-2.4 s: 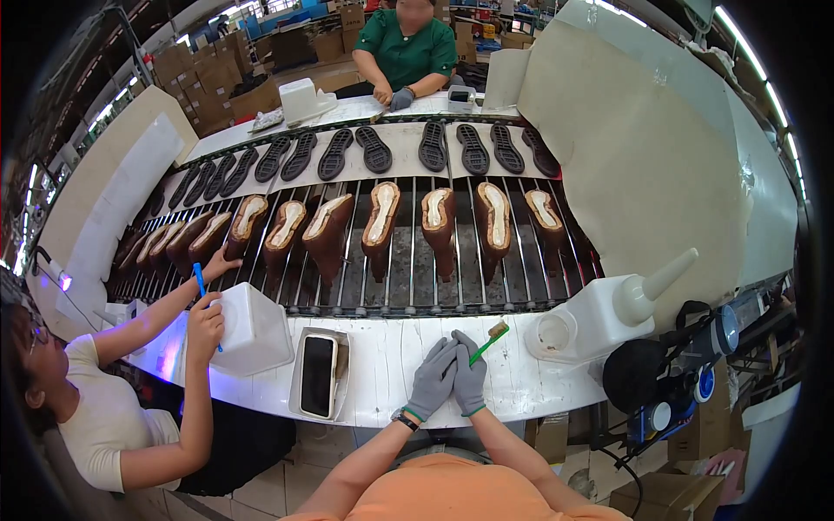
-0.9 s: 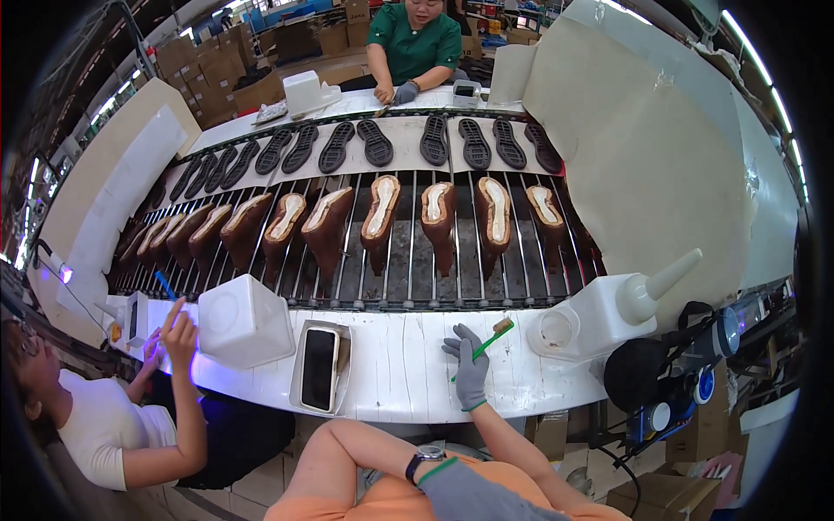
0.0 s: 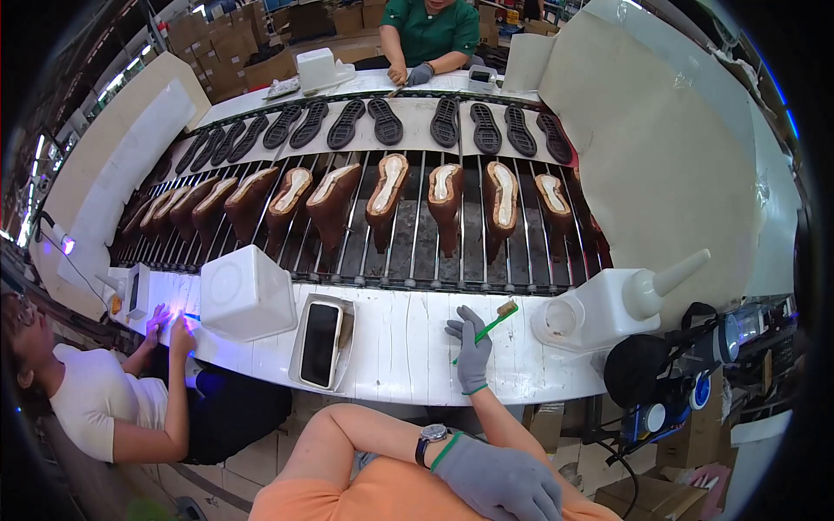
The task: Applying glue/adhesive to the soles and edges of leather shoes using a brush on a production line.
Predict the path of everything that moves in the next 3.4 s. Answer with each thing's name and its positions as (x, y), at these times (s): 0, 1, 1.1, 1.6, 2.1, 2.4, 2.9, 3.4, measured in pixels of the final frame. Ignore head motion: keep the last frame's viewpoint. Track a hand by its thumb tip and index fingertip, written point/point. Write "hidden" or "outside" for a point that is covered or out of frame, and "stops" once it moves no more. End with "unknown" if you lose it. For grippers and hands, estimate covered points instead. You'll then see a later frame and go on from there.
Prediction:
left hand: outside outside outside/(556, 520) outside/(553, 517) (534, 520)/(547, 508) (541, 510)/(553, 500) outside outside

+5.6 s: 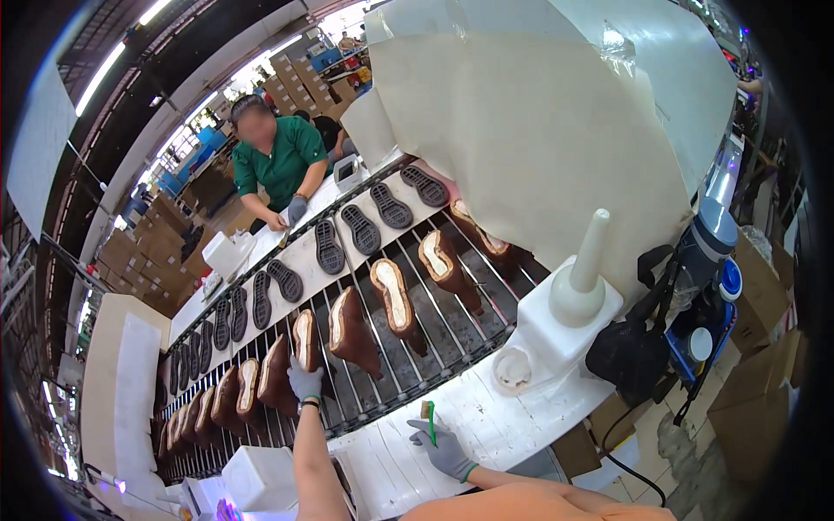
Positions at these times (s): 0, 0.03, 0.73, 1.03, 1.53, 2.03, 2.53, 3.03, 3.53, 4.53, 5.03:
green toothbrush: (431, 423) (431, 423) (443, 408) (453, 407) (532, 374) (529, 367) (518, 379) (451, 511) (454, 473) (463, 446) (459, 448)
brown leather boot: (308, 343) (308, 342) (273, 389) (359, 441) (435, 434) (423, 434) (422, 482) (452, 469) (444, 475) stops
left hand: (322, 371)/(291, 357) (320, 370)/(290, 357) (271, 402)/(236, 392) (375, 471)/(336, 464) (462, 447)/(421, 425) (413, 438)/(398, 425) (401, 493)/(413, 465) (448, 475)/(415, 462) (450, 476)/(412, 477) stops
right hand: (421, 433)/(412, 422) (421, 433)/(411, 423) (426, 425)/(416, 417) (462, 429)/(458, 412) (543, 387)/(554, 379) (540, 374)/(549, 368) (524, 394)/(515, 381) (468, 515)/(456, 502) (471, 484)/(462, 471) (480, 450)/(479, 447) (478, 458)/(476, 453)

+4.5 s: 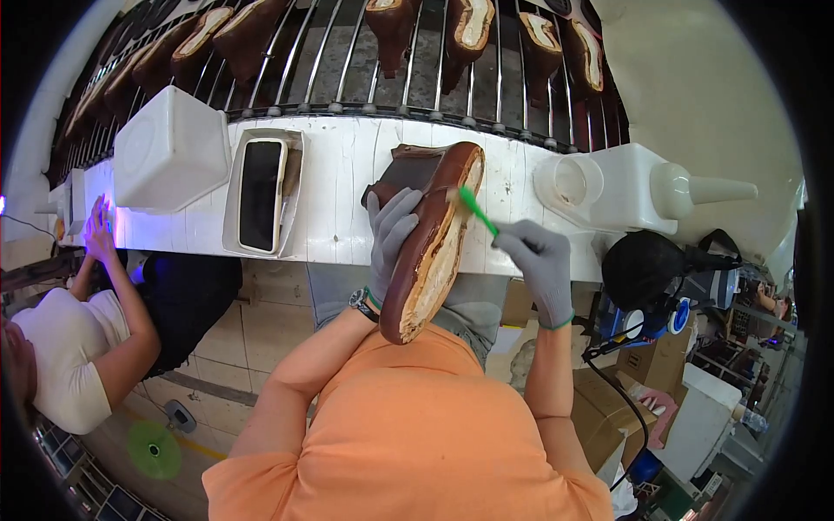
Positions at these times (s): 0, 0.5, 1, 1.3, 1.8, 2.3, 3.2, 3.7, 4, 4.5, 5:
green toothbrush: (481, 216) (477, 216) (434, 309) (477, 215) (470, 254) (468, 237) (453, 254) (471, 199) (521, 182) (494, 198) (513, 156)
brown leather boot: (431, 237) (431, 236) (427, 234) (425, 234) (418, 229) (429, 227) (428, 240) (443, 196) (449, 201) (458, 208) (457, 199)
left hand: (440, 241)/(413, 219) (447, 244)/(411, 220) (438, 250)/(406, 205) (442, 241)/(409, 210) (435, 240)/(399, 196) (447, 238)/(422, 181) (418, 301)/(461, 215) (406, 250)/(458, 192) (415, 257)/(461, 199) (421, 260)/(465, 207) (423, 251)/(473, 191)
right hand: (501, 235)/(495, 230) (495, 242)/(491, 234) (461, 320)/(457, 299) (496, 246)/(495, 229) (482, 280)/(482, 259) (486, 274)/(485, 247) (502, 270)/(501, 246) (525, 220)/(522, 193) (538, 226)/(547, 200) (539, 239)/(546, 207) (557, 183)/(560, 159)

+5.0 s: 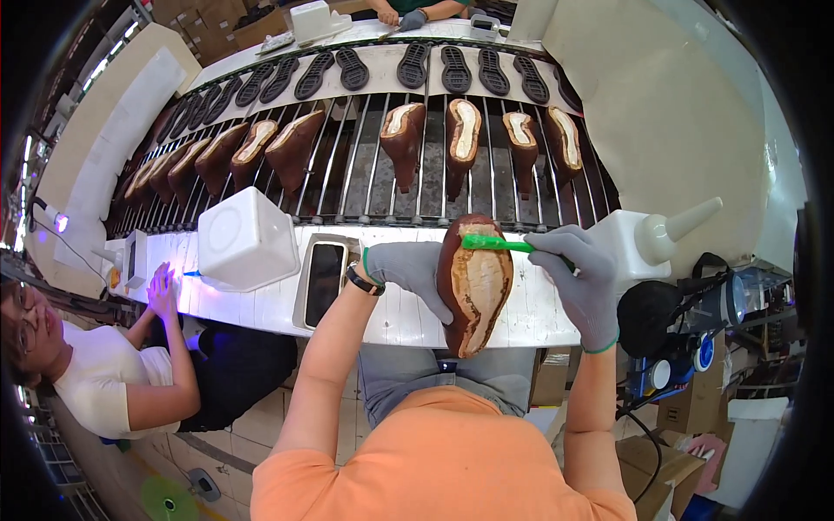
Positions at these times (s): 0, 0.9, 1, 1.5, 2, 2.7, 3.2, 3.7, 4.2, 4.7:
green toothbrush: (502, 245) (478, 265) (488, 293) (575, 278) (573, 275) (556, 300) (527, 321) (524, 266) (522, 202) (526, 255)
brown leather boot: (473, 284) (444, 279) (439, 278) (441, 262) (446, 314) (472, 305) (476, 302) (483, 313) (488, 306) (483, 314)
left hand: (450, 324)/(485, 277) (421, 313)/(451, 263) (416, 311)/(445, 251) (419, 262)/(428, 246) (420, 273)/(464, 284) (441, 265)/(464, 260) (462, 267)/(459, 250) (483, 291)/(472, 261) (499, 313)/(474, 262) (487, 293)/(478, 261)
right hand: (535, 257)/(533, 240) (513, 269)/(506, 259) (520, 293)/(512, 281) (581, 296)/(584, 291) (578, 288)/(580, 289) (568, 312)/(560, 295) (546, 335)/(541, 314) (541, 284)/(537, 266) (543, 229)/(539, 214) (550, 262)/(540, 250)

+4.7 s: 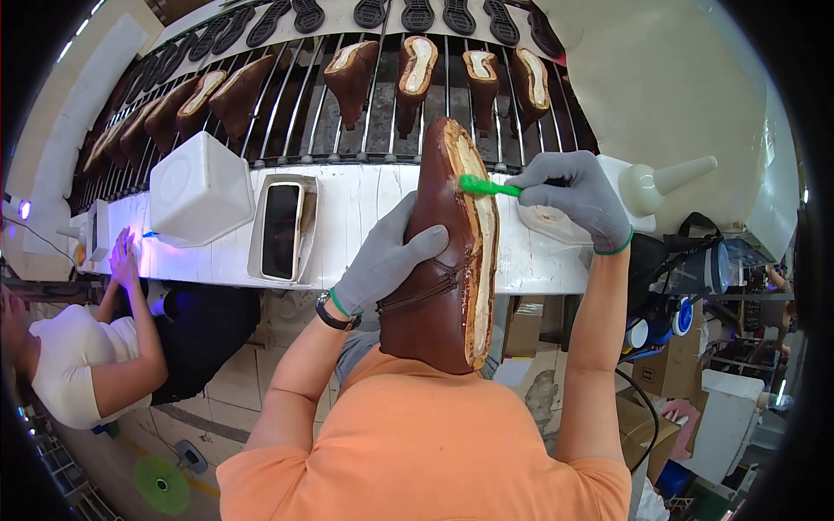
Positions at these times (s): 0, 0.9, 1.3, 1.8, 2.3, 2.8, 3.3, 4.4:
green toothbrush: (495, 189) (488, 254) (486, 214) (489, 296) (490, 296) (484, 279) (472, 261) (480, 253)
brown leather boot: (444, 254) (425, 241) (424, 234) (424, 248) (432, 281) (436, 312) (437, 318) (432, 282)
left hand: (448, 229)/(440, 196) (413, 199)/(423, 182) (410, 190)/(419, 173) (410, 188)/(426, 187) (441, 211)/(464, 233) (502, 310)/(505, 279) (481, 343)/(494, 316) (485, 283)/(486, 248)
right hand: (522, 198)/(512, 184) (517, 257)/(508, 242) (514, 232)/(508, 215) (519, 294)/(507, 276) (519, 290)/(505, 272) (511, 279)/(496, 256) (501, 262)/(486, 240) (516, 255)/(503, 234)

